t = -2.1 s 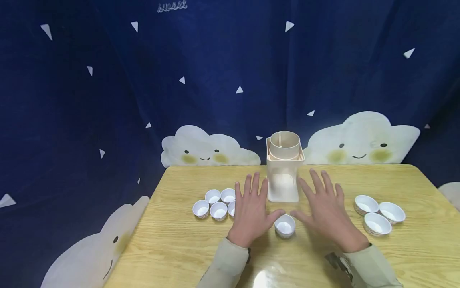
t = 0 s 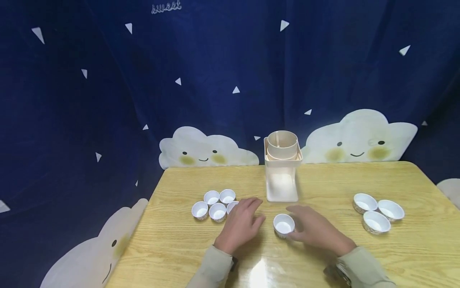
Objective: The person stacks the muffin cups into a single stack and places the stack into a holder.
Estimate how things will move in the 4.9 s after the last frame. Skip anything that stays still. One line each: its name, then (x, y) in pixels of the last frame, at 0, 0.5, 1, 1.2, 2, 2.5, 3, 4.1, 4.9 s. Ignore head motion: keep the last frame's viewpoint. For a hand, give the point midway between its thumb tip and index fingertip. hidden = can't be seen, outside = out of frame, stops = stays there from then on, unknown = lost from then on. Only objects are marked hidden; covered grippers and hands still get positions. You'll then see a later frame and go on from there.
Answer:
white muffin cup: (284, 226) (283, 224) (283, 221) (283, 218) stops
left hand: (264, 208) (260, 212) (253, 212) (248, 212) (208, 200) (201, 203) (202, 205) (203, 210) (202, 211)
right hand: (288, 221) (283, 224) (284, 219) (284, 216) stops

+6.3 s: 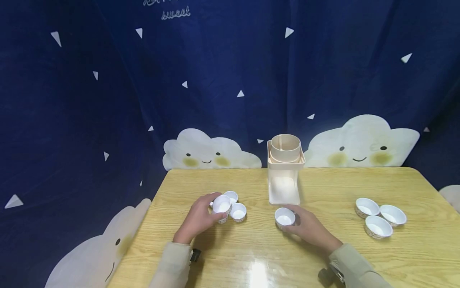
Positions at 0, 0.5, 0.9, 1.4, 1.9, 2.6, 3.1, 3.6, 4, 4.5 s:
white muffin cup: (222, 205) (230, 201) (239, 198) (245, 198) (255, 198) (272, 207) (279, 209) (281, 211) stops
left hand: (226, 204) (234, 202) (243, 198) (249, 198) (259, 198) (274, 205) (282, 209) (285, 211) stops

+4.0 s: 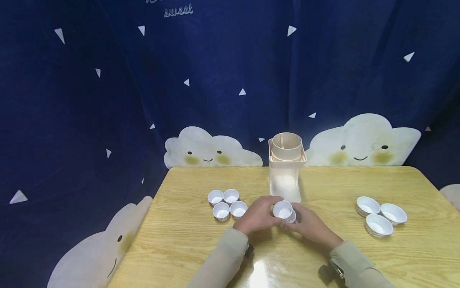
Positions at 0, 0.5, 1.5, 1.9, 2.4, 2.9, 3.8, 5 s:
left hand: (286, 210) (286, 210) (281, 205) (272, 201) (251, 188) (227, 182) (213, 193) (218, 195)

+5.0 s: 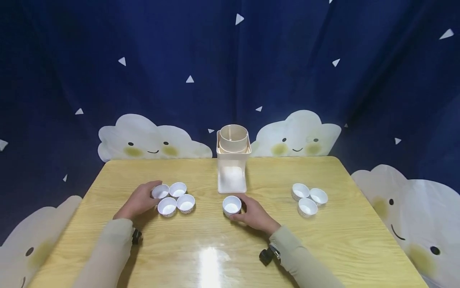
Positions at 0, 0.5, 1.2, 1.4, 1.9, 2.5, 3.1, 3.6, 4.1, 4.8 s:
white muffin cup: (160, 191) (159, 192) (158, 194) (158, 194) (156, 193) (153, 191) (155, 189) (162, 185) (170, 186) (178, 188)
left hand: (165, 191) (162, 191) (163, 193) (162, 193) (161, 192) (159, 189) (160, 186) (167, 184) (175, 184) (184, 186)

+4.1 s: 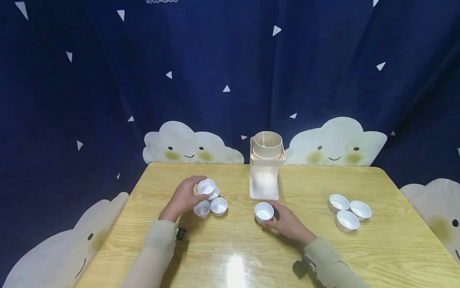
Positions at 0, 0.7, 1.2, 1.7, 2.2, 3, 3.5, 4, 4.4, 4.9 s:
white muffin cup: (206, 187) (214, 189) (224, 189) (231, 192) (238, 195) (248, 199) (256, 199) (261, 202) (263, 204) (266, 204)
left hand: (210, 186) (218, 188) (228, 188) (235, 191) (242, 195) (252, 198) (260, 198) (265, 201) (267, 203) (269, 203)

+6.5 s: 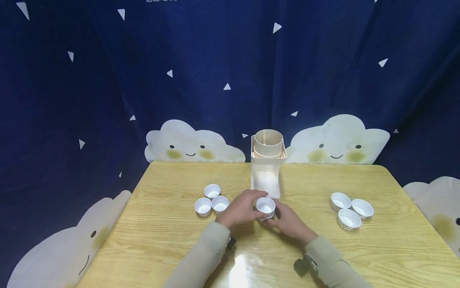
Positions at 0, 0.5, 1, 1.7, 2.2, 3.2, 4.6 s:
left hand: (269, 205) (265, 203) (253, 200) (235, 196) (222, 196) (207, 202) (210, 206)

